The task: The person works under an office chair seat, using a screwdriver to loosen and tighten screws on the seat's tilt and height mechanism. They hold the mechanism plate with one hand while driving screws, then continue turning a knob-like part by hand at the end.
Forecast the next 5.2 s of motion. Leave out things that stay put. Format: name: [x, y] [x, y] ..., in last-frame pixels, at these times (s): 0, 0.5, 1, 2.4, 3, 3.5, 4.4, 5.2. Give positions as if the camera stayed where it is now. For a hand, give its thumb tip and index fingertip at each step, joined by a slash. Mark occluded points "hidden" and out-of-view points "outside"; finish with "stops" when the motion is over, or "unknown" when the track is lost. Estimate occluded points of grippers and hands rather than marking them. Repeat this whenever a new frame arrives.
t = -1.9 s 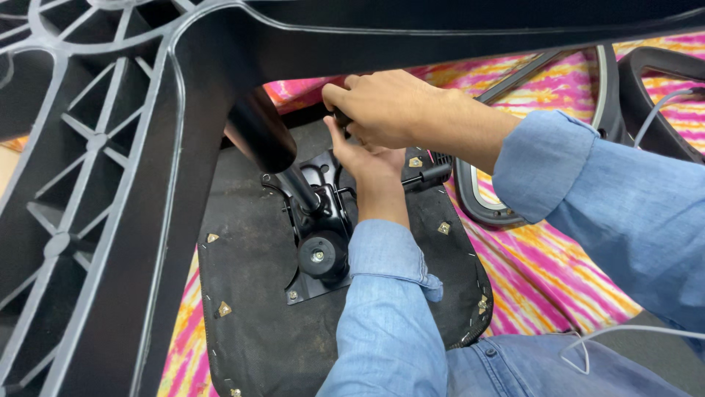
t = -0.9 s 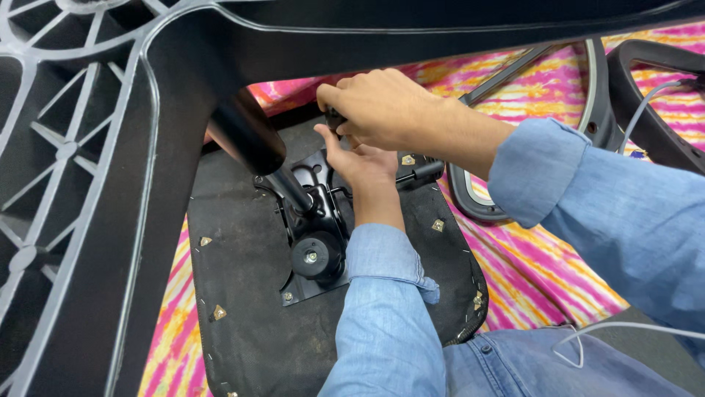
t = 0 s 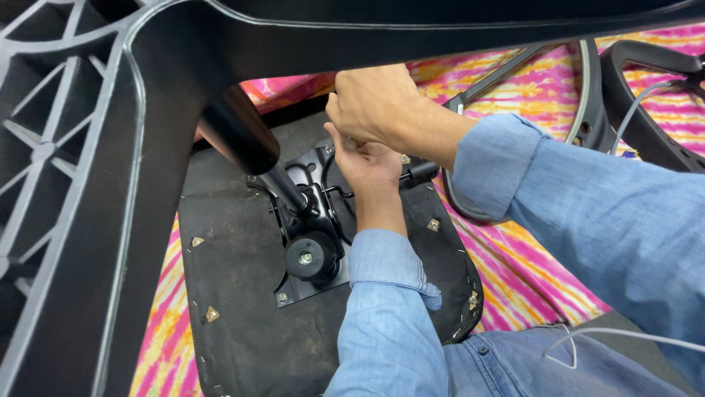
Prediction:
black-handled screwdriver: [326, 116] [325, 116] [312, 113] hidden hidden hidden hidden [381, 132]
left hand: [325, 128]/[346, 105] [309, 128]/[337, 108] [301, 120]/[336, 102] [310, 115]/[340, 96] [312, 125]/[324, 108] [317, 109]/[342, 92] [322, 130]/[336, 114] [361, 141]/[386, 142]
right hand: [329, 96]/[362, 102] [318, 135]/[324, 112] [303, 116]/[335, 110] [302, 100]/[320, 92] [325, 133]/[322, 120] [320, 108]/[328, 91] [326, 134]/[337, 119] [390, 127]/[401, 127]

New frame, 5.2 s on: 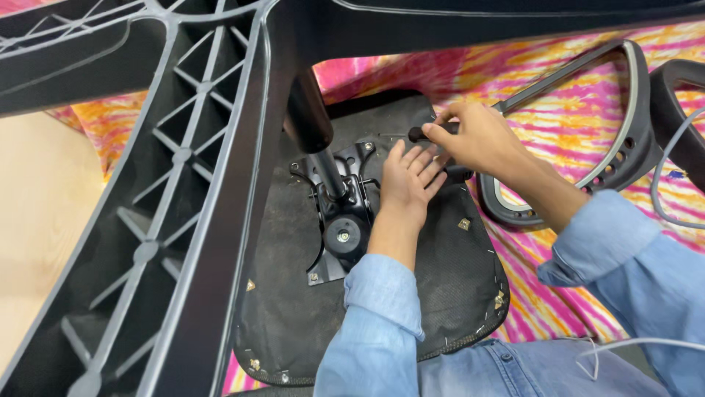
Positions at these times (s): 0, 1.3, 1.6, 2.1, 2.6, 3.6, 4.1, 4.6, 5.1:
black-handled screwdriver: [419, 133] [426, 195] [424, 189] [455, 210] [450, 210] [465, 235] [416, 209] [347, 186] [328, 151]
small silver screw: hidden [393, 255] [345, 269] [356, 269] [366, 269] [319, 214] [325, 213] [324, 178] [330, 158]
left hand: [399, 141]/[422, 145] [395, 260]/[391, 253] [348, 271]/[343, 261] [359, 282]/[352, 265] [369, 272]/[366, 265] [322, 217]/[324, 210] [324, 219]/[327, 212] [324, 180]/[326, 173] [329, 162]/[331, 157]
right hand: [428, 129]/[439, 131] [437, 219]/[440, 204] [436, 215]/[443, 202] [445, 218]/[460, 202] [455, 226]/[474, 212] [463, 262]/[477, 259] [419, 227]/[446, 226] [358, 188]/[396, 169] [319, 159]/[331, 131]

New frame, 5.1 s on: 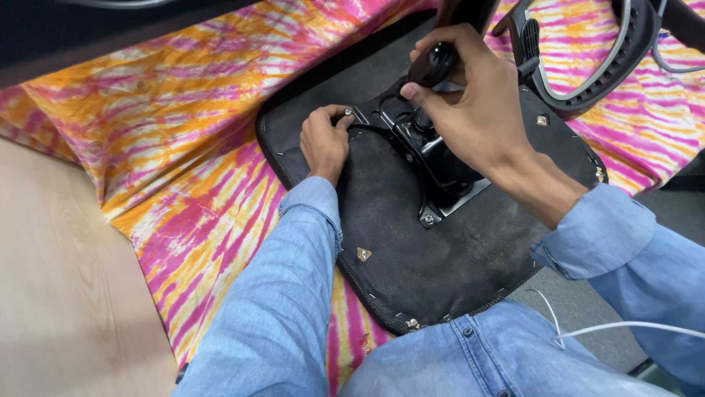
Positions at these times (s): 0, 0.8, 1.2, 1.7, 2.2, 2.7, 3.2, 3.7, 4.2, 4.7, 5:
black-handled screwdriver: [419, 75] [406, 106] [407, 109] [409, 98] [400, 88] [400, 92] [383, 81] [375, 75] [356, 71] [349, 64] [343, 70]
small silver screw: [348, 111] [356, 125] [352, 123] [354, 116] [348, 111] stops
left hand: [350, 115]/[348, 110] [355, 127]/[346, 130] [354, 125]/[345, 131] [355, 121]/[347, 123] [345, 116]/[342, 114] [349, 116]/[343, 116] [351, 115]/[345, 114] [351, 118]/[346, 115] [353, 116]/[344, 111] [354, 124]/[336, 98] [357, 116]/[324, 80]
right hand: [406, 89]/[424, 47] [394, 119]/[403, 90] [397, 123]/[404, 95] [394, 111]/[406, 83] [391, 100]/[408, 63] [394, 104]/[409, 68] [384, 88]/[399, 43] [374, 76]/[385, 35] [357, 56]/[353, 13] [340, 41]/[324, 6] [329, 55]/[334, 26]

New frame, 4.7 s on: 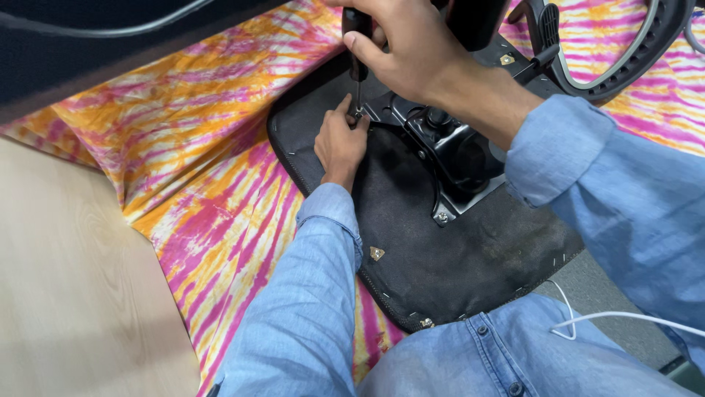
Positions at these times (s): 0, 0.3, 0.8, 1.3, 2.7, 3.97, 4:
black-handled screwdriver: [358, 61] [352, 68] [345, 60] [349, 57] [346, 61] [341, 68] [341, 66]
left hand: [365, 120]/[347, 95] [368, 113]/[334, 77] [363, 76]/[347, 66] [370, 74]/[348, 61] [371, 82]/[346, 50] [358, 81]/[342, 49] [355, 80]/[341, 50]
right hand: [348, 38]/[331, 3] [338, 53]/[342, 23] [343, 42]/[347, 6] [340, 48]/[332, 25] [341, 53]/[348, 21] [335, 82]/[345, 38] [334, 85]/[346, 40]

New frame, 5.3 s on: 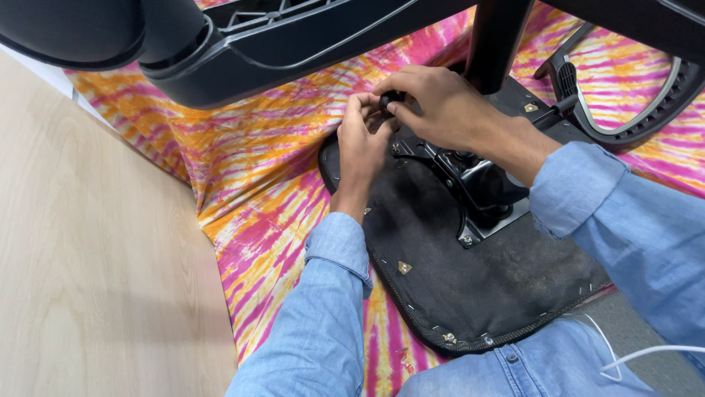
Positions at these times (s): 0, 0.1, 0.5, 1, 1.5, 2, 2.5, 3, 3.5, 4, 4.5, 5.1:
left hand: [402, 110]/[381, 91] [406, 115]/[386, 90] [396, 110]/[385, 91] [400, 107]/[386, 89] [399, 106]/[388, 89] [405, 115]/[383, 96] [408, 120]/[385, 97] [407, 115]/[381, 92] [414, 117]/[388, 92] [412, 118]/[384, 92] stops
right hand: [385, 111]/[378, 86] [387, 108]/[386, 83] [393, 108]/[383, 88] [389, 106]/[390, 72] [386, 108]/[391, 78] [382, 116]/[396, 85] [380, 110]/[401, 85] [389, 106]/[406, 85] [389, 106]/[412, 86] [391, 106]/[412, 84] [391, 101]/[401, 83] [392, 102]/[406, 82]

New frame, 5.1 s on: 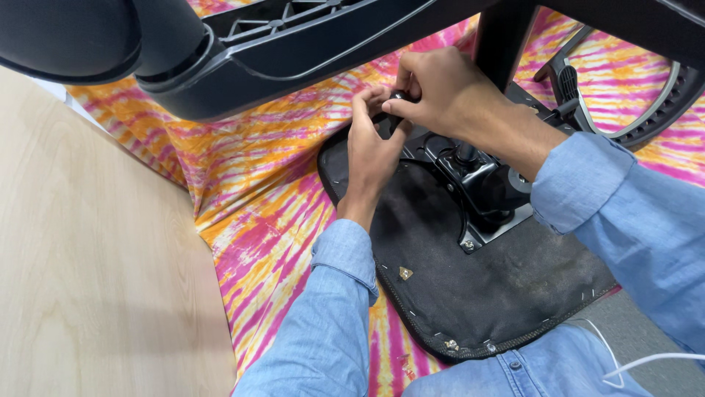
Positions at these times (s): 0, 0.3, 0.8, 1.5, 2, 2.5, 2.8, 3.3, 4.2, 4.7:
right hand: [392, 106]/[407, 85] [393, 102]/[390, 77] [393, 100]/[389, 79] [390, 111]/[396, 85] [390, 111]/[395, 86] [392, 110]/[396, 85] [387, 114]/[382, 84] [385, 109]/[394, 68] [383, 112]/[409, 88] [385, 112]/[406, 86]

